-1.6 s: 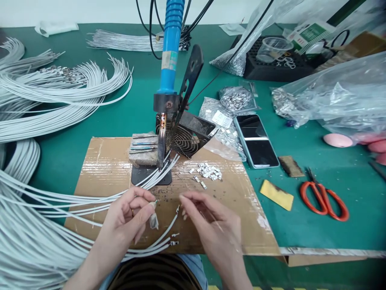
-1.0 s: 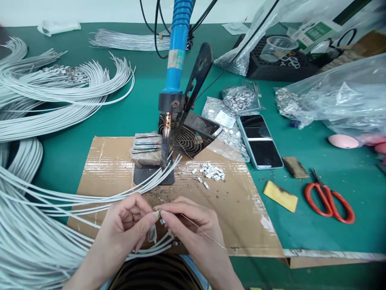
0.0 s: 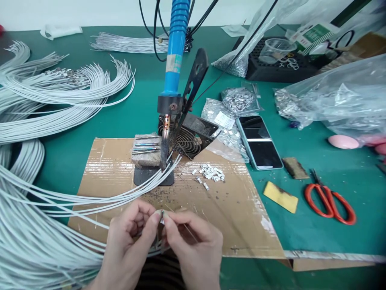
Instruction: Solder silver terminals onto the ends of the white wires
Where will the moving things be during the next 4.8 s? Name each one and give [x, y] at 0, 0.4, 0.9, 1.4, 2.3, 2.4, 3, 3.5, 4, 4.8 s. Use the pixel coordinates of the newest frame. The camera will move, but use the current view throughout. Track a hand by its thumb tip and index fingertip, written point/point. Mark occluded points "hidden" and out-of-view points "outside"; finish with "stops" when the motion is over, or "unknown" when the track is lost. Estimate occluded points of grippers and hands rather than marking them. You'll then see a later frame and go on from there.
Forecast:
white wire: [139, 230] [138, 226] [140, 227] [141, 224] [136, 221] [135, 221] [136, 221] [135, 221] [136, 222] [139, 225]
small silver terminal: [162, 220] [163, 217] [163, 217] [164, 215] [162, 218] [163, 218] [169, 216] [164, 220] [167, 217] [162, 220]
thin solder wire: [189, 230] [203, 229] [199, 242] [204, 229] [201, 234] [203, 235] [205, 233] [201, 232] [203, 230] [204, 232]
left hand: [163, 211]/[158, 227] [162, 210]/[156, 219] [163, 212]/[159, 216] [161, 211]/[160, 217] [162, 208]/[152, 216] [163, 208]/[151, 217] [162, 212]/[151, 220] [160, 210]/[151, 222] [162, 214]/[151, 222] [159, 214]/[157, 225]
right hand: [163, 216]/[159, 223] [163, 210]/[158, 215] [164, 213]/[159, 220] [165, 208]/[159, 214] [163, 215]/[158, 210] [164, 216]/[159, 211] [169, 213]/[165, 210] [164, 216]/[160, 213] [169, 211]/[164, 212] [162, 214]/[154, 217]

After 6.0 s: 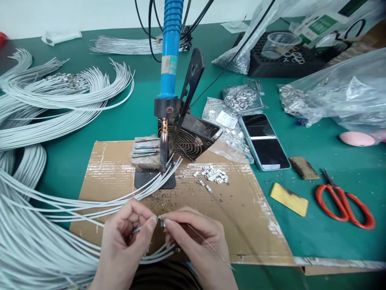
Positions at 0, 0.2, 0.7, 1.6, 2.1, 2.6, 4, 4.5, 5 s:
white wire: [136, 230] [136, 229] [137, 229] [137, 226] [143, 228] [137, 226] [140, 226] [141, 226] [140, 215]
small silver terminal: [162, 223] [163, 223] [163, 223] [160, 222] [160, 221] [172, 210] [167, 213] [166, 214] [168, 204]
thin solder wire: [205, 240] [205, 239] [205, 238] [201, 234] [197, 245] [212, 230] [210, 232] [210, 234] [193, 211]
left hand: [161, 216]/[151, 227] [162, 217]/[151, 227] [162, 216]/[152, 225] [160, 212]/[152, 222] [161, 212]/[154, 220] [160, 209]/[152, 217] [164, 215]/[156, 223] [163, 217]/[158, 225] [163, 208]/[157, 214]
right hand: [163, 219]/[158, 217] [163, 219]/[160, 219] [164, 219]/[160, 221] [162, 216]/[158, 212] [161, 216]/[155, 220] [172, 205]/[173, 209] [170, 209]/[166, 207] [168, 210]/[163, 206] [195, 202]/[180, 191]

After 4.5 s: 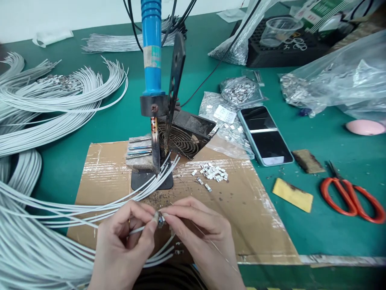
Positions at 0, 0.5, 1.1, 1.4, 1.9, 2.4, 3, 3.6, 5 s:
white wire: [136, 231] [135, 220] [133, 199] [137, 195] [136, 191] stops
small silver terminal: [162, 218] [164, 207] [157, 184] [159, 182] [158, 179] stops
thin solder wire: [207, 238] [190, 213] [187, 215] [189, 210] [192, 207] stops
left hand: [159, 220]/[153, 229] [159, 211]/[153, 217] [150, 187]/[148, 193] [150, 184]/[150, 190] [153, 179]/[152, 183] [153, 179]/[151, 183] [153, 179]/[151, 182] [153, 180]/[152, 182] [156, 181]/[153, 184]
right hand: [164, 213]/[157, 210] [192, 204]/[176, 193] [170, 192]/[170, 207] [173, 188]/[172, 201] [173, 185]/[175, 197] [174, 184]/[177, 198] [174, 184]/[176, 199] [173, 184]/[175, 197] [171, 186]/[173, 197]

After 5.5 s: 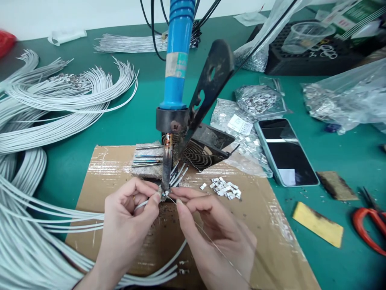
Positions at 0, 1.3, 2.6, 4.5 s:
thin solder wire: [207, 237] [206, 241] [207, 241] outside
left hand: [162, 196]/[158, 199] [157, 192]/[157, 202] [157, 193]/[158, 202] [134, 247]/[134, 243]
right hand: [179, 202]/[180, 216] [178, 203]/[180, 218] [178, 203]/[177, 215] [317, 211]/[331, 215]

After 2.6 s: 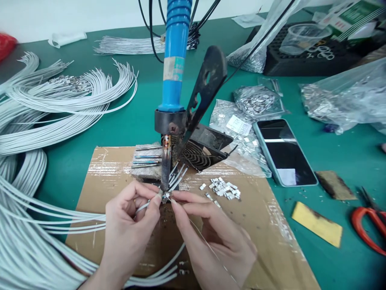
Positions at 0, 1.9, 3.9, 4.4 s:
thin solder wire: [206, 241] outside hidden hidden
white wire: hidden hidden outside [148, 253]
small silver terminal: hidden hidden [216, 204] [206, 236]
left hand: [157, 194]/[158, 203] [134, 247]/[134, 244] outside [166, 238]/[162, 249]
right hand: [178, 204]/[176, 215] [315, 211]/[329, 215] [221, 206]/[221, 204] [206, 234]/[204, 230]

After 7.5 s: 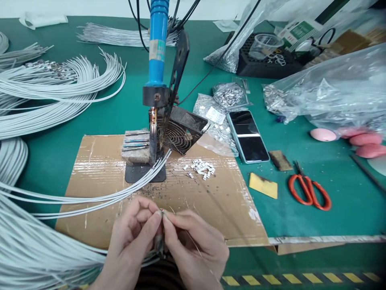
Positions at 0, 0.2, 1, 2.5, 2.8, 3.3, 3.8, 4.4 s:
thin solder wire: [197, 247] [197, 245] [212, 244] [206, 231] [208, 221] [199, 216] [199, 214] [190, 209]
white wire: [142, 226] [139, 225] [140, 227] [139, 227] [136, 222] [138, 218] [139, 217] [130, 199]
small silver terminal: [162, 213] [161, 212] [163, 214] [164, 210] [170, 204] [163, 205] [162, 204] [155, 183]
left hand: [164, 208]/[156, 220] [163, 209]/[156, 218] [165, 208]/[157, 221] [167, 209]/[156, 217] [163, 207]/[155, 212] [164, 204]/[155, 211] [164, 207]/[157, 211] [145, 183]/[144, 191]
right hand: [163, 219]/[155, 220] [165, 219]/[157, 214] [178, 215]/[168, 211] [166, 213]/[160, 213] [171, 201]/[168, 202] [164, 201]/[160, 197] [163, 203]/[159, 199] [180, 186]/[178, 204]

